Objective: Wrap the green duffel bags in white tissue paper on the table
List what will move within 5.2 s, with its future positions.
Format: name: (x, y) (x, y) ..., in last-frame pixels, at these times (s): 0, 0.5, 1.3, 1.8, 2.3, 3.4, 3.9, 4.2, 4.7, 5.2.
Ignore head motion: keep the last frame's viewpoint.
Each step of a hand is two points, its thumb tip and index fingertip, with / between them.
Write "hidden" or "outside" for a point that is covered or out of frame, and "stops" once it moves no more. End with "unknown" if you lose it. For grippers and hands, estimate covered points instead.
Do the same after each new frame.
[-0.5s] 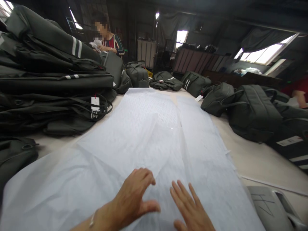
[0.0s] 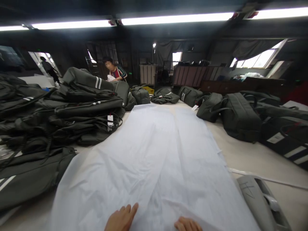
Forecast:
white tissue paper sheet: (140, 170) (146, 172) (146, 162) (144, 167) (144, 167) (146, 171) (147, 172) (146, 172) (148, 171) (150, 169)
left hand: (122, 223)/(137, 206) outside/(160, 214) (165, 219)/(167, 188) (165, 228)/(167, 189) (163, 200)/(163, 197) outside outside outside (164, 222)/(170, 222) (172, 196)/(178, 187)

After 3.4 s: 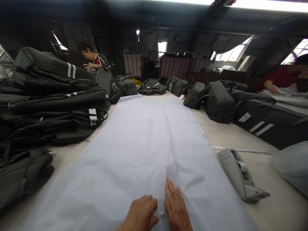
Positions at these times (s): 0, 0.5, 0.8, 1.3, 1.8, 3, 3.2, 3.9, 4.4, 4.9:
white tissue paper sheet: (137, 160) (139, 161) (138, 161) (140, 160) (141, 158) (141, 158) (141, 158) (141, 158) (141, 158) (155, 151)
piece of clear tape: hidden hidden hidden hidden hidden (264, 204) (237, 194) (171, 169) (175, 169) (176, 171)
left hand: (151, 221)/(155, 214) (154, 223)/(158, 216) (161, 227)/(161, 220) (158, 201)/(163, 200) (164, 178)/(169, 169) (164, 181)/(170, 172) (165, 181)/(171, 172) (169, 183)/(171, 172) (172, 188)/(170, 170) (128, 143)/(124, 141)
right hand: (167, 199)/(165, 184) (166, 190)/(164, 177) (179, 180)/(180, 174) (169, 186)/(166, 173) (252, 185)/(250, 181) (270, 204)/(269, 208) unknown

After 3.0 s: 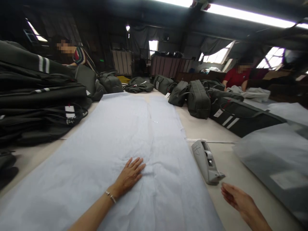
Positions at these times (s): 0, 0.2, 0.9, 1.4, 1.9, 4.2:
white tissue paper sheet: (120, 154) (120, 154) (120, 154) (120, 154) (132, 144) (117, 158)
piece of clear tape: (222, 184) (203, 179) (149, 163) (153, 163) (153, 165) hidden
left hand: (139, 174)/(145, 165) (139, 174)/(145, 165) (142, 176)/(145, 165) (144, 179)/(145, 163) (105, 141)/(101, 139) outside/(82, 200)

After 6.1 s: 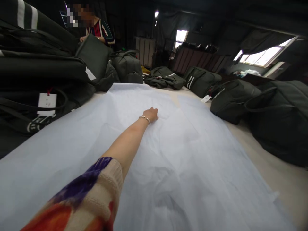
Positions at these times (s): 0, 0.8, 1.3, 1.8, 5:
white tissue paper sheet: (147, 170) (144, 168) (139, 161) (135, 161) hidden
left hand: (158, 118)/(157, 113) (156, 114)/(153, 111) (153, 89)/(152, 86) (159, 78)/(156, 84) unknown

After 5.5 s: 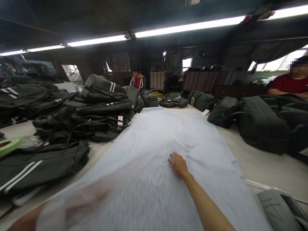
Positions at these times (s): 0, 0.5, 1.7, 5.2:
white tissue paper sheet: (137, 176) (120, 229) outside outside
right hand: (170, 158)/(171, 153) (202, 202)/(198, 200) unknown

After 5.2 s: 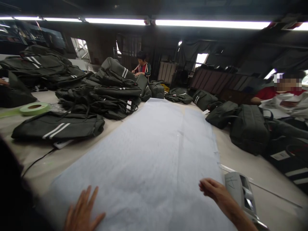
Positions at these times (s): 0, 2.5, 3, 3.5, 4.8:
piece of clear tape: hidden (257, 215) (265, 216) outside hidden
right hand: (203, 182)/(201, 186) (261, 214)/(262, 219) (265, 215)/(267, 217) outside (267, 221)/(269, 225)

